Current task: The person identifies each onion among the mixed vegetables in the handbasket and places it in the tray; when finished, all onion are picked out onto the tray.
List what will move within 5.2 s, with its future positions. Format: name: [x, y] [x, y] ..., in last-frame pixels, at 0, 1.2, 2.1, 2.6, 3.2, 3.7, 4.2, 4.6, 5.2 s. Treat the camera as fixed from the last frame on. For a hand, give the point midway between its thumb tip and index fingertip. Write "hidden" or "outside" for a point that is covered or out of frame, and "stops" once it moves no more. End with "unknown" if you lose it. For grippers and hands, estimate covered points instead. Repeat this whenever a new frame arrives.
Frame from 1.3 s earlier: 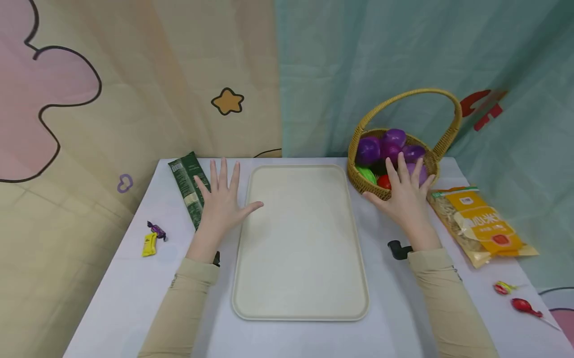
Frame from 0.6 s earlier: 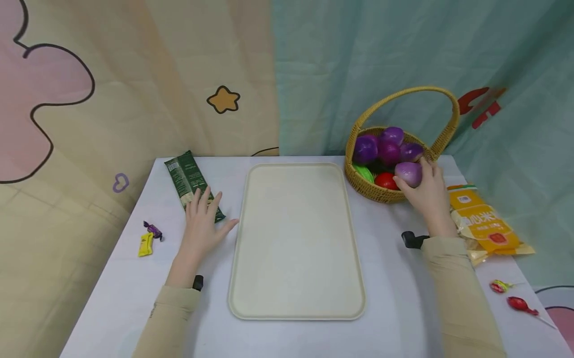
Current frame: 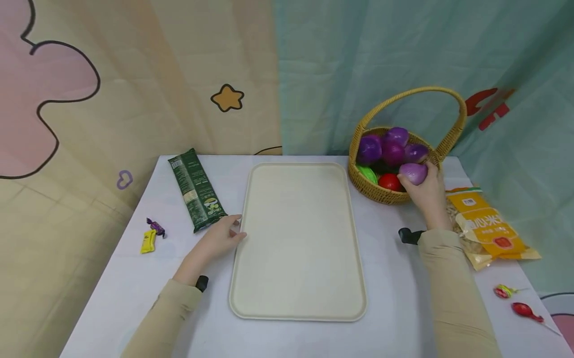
light purple onion: [413, 174] [290, 184] [276, 190] stops
magenta onion: [393, 153] [393, 153] [393, 153] [393, 153] [393, 152] [399, 153] [358, 167] [312, 185] [306, 192]
left hand: [241, 225] [243, 230] [242, 244] stops
right hand: [415, 167] [289, 182] [283, 184] [384, 151] [395, 151] [403, 150] [365, 162] [317, 180] [322, 181]

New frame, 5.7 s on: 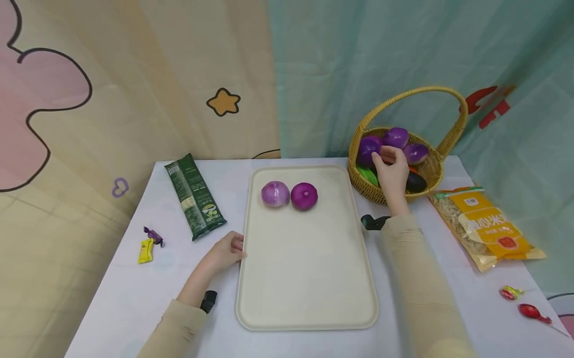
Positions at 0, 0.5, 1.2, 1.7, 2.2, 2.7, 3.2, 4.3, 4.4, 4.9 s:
dark violet onion: [369, 151] [371, 151] [377, 153] [353, 178] [283, 226] [279, 231] stops
right hand: [377, 150] [370, 150] [377, 150] [356, 172] [281, 222] [278, 225] [301, 215] [370, 142] [369, 144] [369, 147]

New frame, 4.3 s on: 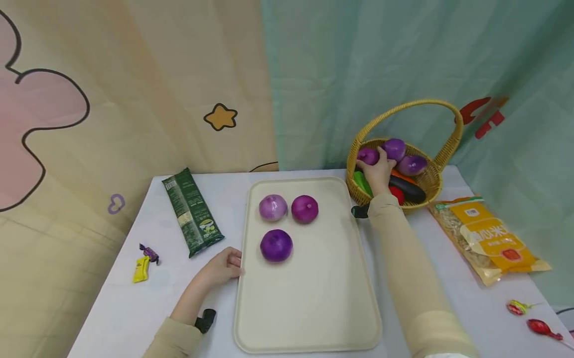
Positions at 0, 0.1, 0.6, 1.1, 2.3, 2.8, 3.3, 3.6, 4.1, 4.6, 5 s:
magenta onion: [368, 157] [368, 158] [367, 159] [379, 158] [313, 239] stops
right hand: [367, 153] [366, 155] [367, 158] [380, 155] [314, 235] [312, 230] [327, 223] [363, 186] [422, 145] [426, 153] [424, 159]

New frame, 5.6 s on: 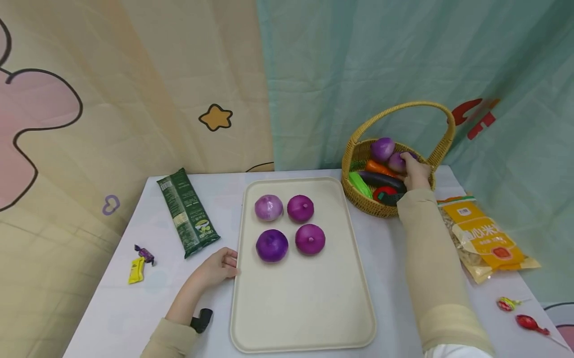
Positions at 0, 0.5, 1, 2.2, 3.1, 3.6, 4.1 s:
streaked purple onion: [400, 163] [403, 153] [350, 205] [269, 288] stops
right hand: [411, 157] [406, 144] [355, 196] [269, 288] [291, 259] [380, 145] [397, 135]

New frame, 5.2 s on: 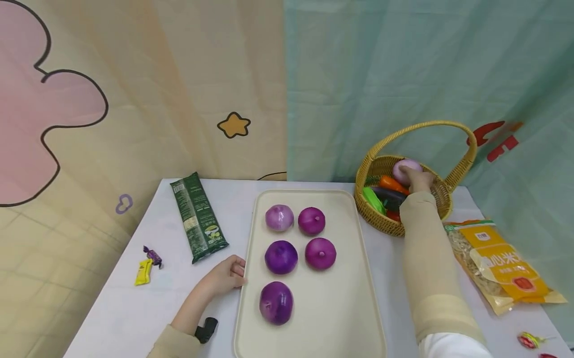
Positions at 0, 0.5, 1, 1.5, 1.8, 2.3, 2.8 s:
pale lilac and purple onion: [406, 172] [411, 165] [384, 217] [327, 283] [324, 289] stops
right hand: [416, 167] [418, 161] [386, 210] [328, 279] [327, 286] stops

